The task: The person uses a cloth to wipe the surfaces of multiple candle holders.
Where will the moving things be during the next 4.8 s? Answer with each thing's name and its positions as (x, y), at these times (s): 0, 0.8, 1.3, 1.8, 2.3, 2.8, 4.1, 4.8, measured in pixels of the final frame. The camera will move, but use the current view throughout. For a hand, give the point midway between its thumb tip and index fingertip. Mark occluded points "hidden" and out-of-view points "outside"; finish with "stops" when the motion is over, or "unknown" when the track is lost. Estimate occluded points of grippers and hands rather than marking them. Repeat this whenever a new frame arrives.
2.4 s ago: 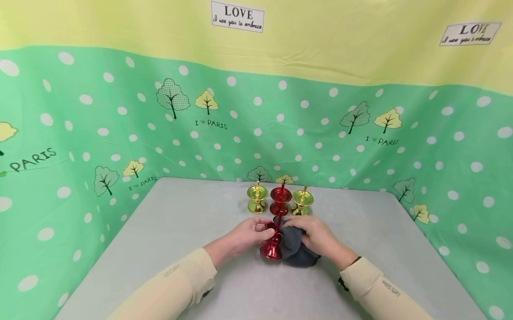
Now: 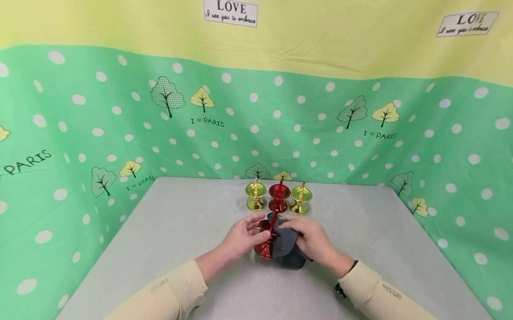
red metallic candle holder: (267, 238) (265, 240) (266, 239) (265, 235) (264, 235) (264, 235) (265, 226) (264, 219)
dark gray cloth: (287, 244) (285, 250) (286, 250) (292, 244) (286, 247) (286, 246) (283, 225) (285, 230)
left hand: (265, 226) (266, 231) (267, 231) (267, 227) (264, 226) (264, 225) (265, 218) (261, 214)
right hand: (284, 232) (276, 241) (277, 240) (282, 232) (278, 233) (281, 233) (280, 224) (281, 223)

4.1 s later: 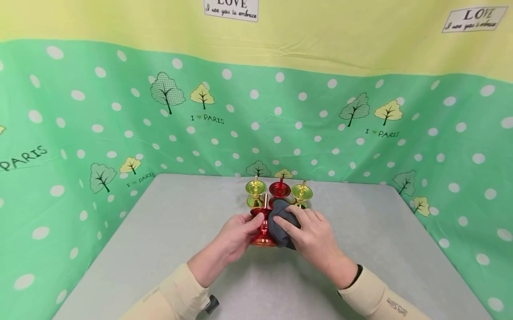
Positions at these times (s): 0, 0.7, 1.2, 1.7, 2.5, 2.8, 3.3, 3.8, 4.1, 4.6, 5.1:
red metallic candle holder: (264, 225) (263, 218) (264, 215) (266, 213) (265, 211) (263, 210) (266, 210) (262, 211) stops
dark gray cloth: (282, 224) (284, 229) (281, 219) (285, 216) (288, 213) (287, 239) (283, 237) (282, 239) (285, 240) (286, 240) (291, 235)
left hand: (264, 217) (260, 213) (260, 212) (262, 207) (261, 207) (257, 204) (262, 205) (262, 206) (262, 206) (268, 209) (261, 206)
right hand: (280, 223) (280, 222) (275, 222) (278, 219) (284, 215) (286, 215) (282, 213) (275, 216) (283, 213) (282, 218) (286, 213)

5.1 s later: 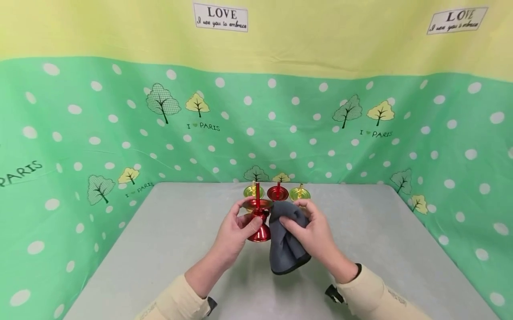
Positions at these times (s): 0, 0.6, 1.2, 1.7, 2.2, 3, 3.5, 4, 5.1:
red metallic candle holder: (258, 218) (261, 222) (260, 229) (257, 229) (259, 229) (263, 236) (254, 231) (255, 230) (256, 220)
dark gray cloth: (288, 237) (290, 237) (286, 244) (282, 251) (285, 250) (291, 251) (283, 256) (290, 256) (277, 254)
left hand: (257, 209) (260, 215) (258, 220) (262, 220) (260, 224) (263, 229) (252, 227) (251, 226) (254, 212)
right hand: (282, 215) (282, 216) (275, 223) (273, 227) (274, 228) (277, 227) (269, 243) (272, 236) (266, 238)

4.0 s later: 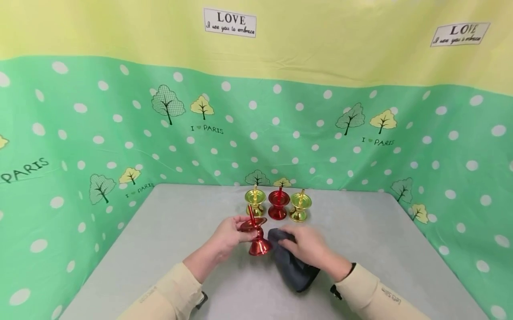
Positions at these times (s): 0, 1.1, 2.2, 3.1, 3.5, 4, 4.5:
dark gray cloth: (292, 260) (280, 259) (281, 261) (283, 261) (298, 254) (275, 256) (295, 254)
left hand: (253, 230) (257, 216) (258, 222) (259, 221) (259, 225) (256, 219) (260, 228)
right hand: (274, 240) (269, 242) (271, 241) (272, 243) (286, 232) (266, 245) (284, 230)

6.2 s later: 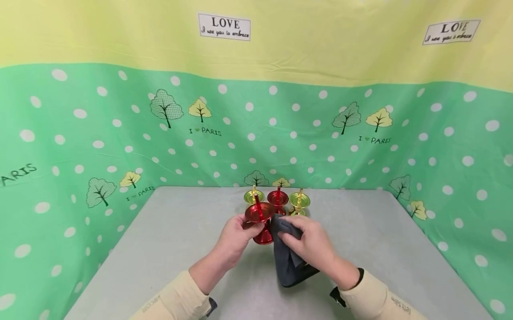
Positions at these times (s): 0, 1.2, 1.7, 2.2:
red metallic candle holder: (261, 220) (225, 206) stops
dark gray cloth: (292, 252) (314, 254) (313, 256) (361, 238)
left hand: (262, 223) (220, 208) (221, 207) (191, 213)
right hand: (276, 231) (300, 229) (299, 232) (348, 214)

